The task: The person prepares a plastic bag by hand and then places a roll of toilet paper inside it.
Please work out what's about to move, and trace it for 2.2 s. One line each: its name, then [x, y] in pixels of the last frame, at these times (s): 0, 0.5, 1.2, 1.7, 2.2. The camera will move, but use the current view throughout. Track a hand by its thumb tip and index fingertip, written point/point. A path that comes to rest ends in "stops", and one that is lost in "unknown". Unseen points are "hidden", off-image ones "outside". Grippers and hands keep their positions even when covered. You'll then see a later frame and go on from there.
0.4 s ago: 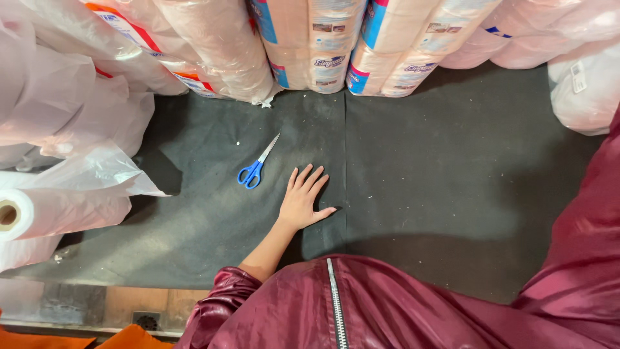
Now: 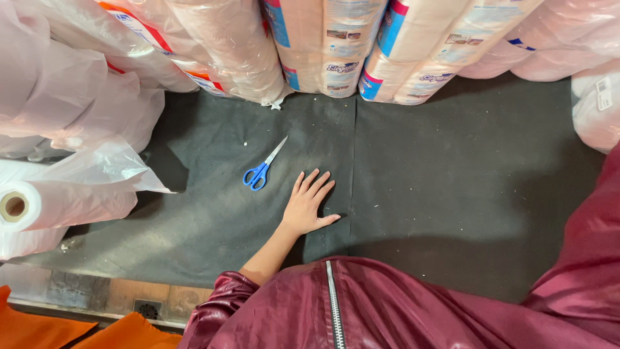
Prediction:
large white toilet paper roll: hidden hidden [378, 177] [294, 223] [221, 168]
left hand: [341, 217]/[334, 182] [338, 217]/[329, 184] [313, 207]/[300, 172] [273, 272]/[276, 237] [240, 208]/[214, 191]

